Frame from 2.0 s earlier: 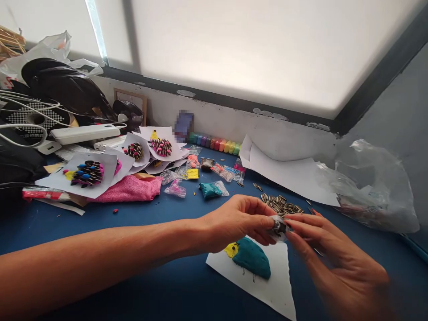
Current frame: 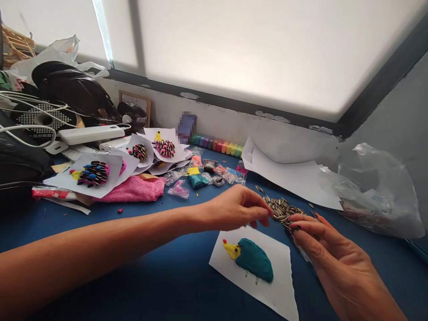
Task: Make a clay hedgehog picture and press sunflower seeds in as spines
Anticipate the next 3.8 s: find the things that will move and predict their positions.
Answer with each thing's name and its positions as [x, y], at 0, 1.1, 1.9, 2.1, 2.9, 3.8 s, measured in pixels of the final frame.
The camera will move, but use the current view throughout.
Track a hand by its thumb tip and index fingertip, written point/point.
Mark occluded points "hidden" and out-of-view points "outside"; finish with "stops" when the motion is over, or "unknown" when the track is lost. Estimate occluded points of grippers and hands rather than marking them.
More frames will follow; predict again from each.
small piece of black clay: [294, 228] [287, 236] [293, 230] [292, 230] [286, 231] [290, 237]
left hand: [272, 214]/[276, 221] [299, 233]/[288, 241] [299, 218]/[309, 258] [316, 233]/[323, 295] [304, 255]/[281, 237] [306, 239]/[301, 258]
right hand: [294, 230]/[295, 229] [291, 243]/[284, 230] [289, 234]/[287, 220] [281, 238]/[283, 224] [294, 231]/[287, 225] [289, 244]/[287, 242]

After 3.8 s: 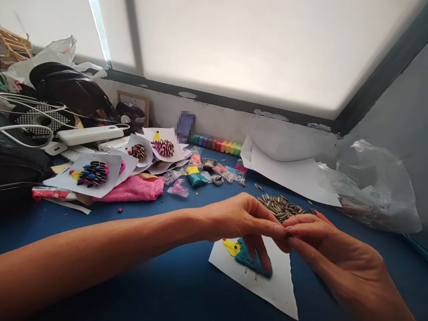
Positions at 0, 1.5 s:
left hand: [303, 234]/[299, 253] [249, 198]/[246, 203]

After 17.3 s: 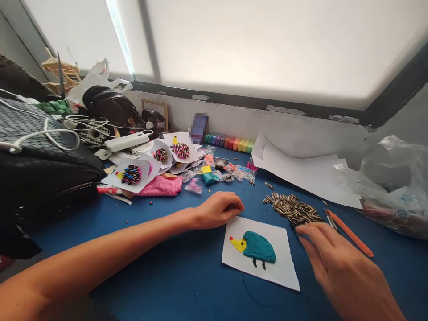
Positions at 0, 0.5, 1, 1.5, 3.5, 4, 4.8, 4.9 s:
pile of sunflower seeds: [294, 210] [294, 210] [294, 210] [294, 210] [291, 209] [292, 213] [290, 214] [283, 210]
left hand: [237, 211]/[241, 214] [238, 225]/[245, 216] [240, 218]/[239, 226] [247, 210]/[257, 208] [286, 193]/[287, 185] [272, 206]/[281, 198] [256, 227]/[260, 228] [257, 227]/[263, 231]
right hand: [307, 241]/[303, 241] [291, 253]/[275, 234] [302, 243]/[301, 237] [311, 227]/[306, 214] [295, 201]/[300, 193] [303, 225]/[303, 224] [305, 231]/[308, 217] [292, 224]/[296, 211]

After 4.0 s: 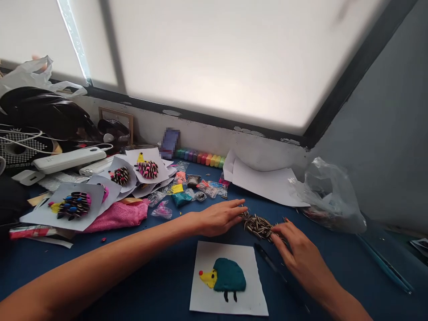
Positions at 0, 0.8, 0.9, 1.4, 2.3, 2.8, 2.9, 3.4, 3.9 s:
pile of sunflower seeds: [257, 226] [257, 227] [251, 224] [236, 214] [246, 222] stops
single striped sunflower seed: hidden hidden hidden hidden hidden hidden hidden [225, 256] [214, 260]
left hand: [241, 222]/[248, 212] [227, 246]/[231, 247] [229, 247]/[234, 249] [229, 249]/[237, 250] [210, 251]/[208, 249] [213, 243]/[210, 246] [214, 243]/[211, 245] [215, 241]/[217, 246] [216, 241]/[217, 246]
right hand: [267, 236]/[267, 235] [270, 241]/[271, 227] [259, 236]/[262, 222] [237, 222]/[238, 209] [262, 243]/[265, 242] [252, 235]/[256, 236] [255, 234]/[257, 239] [228, 259]/[226, 262] [219, 265]/[213, 265]

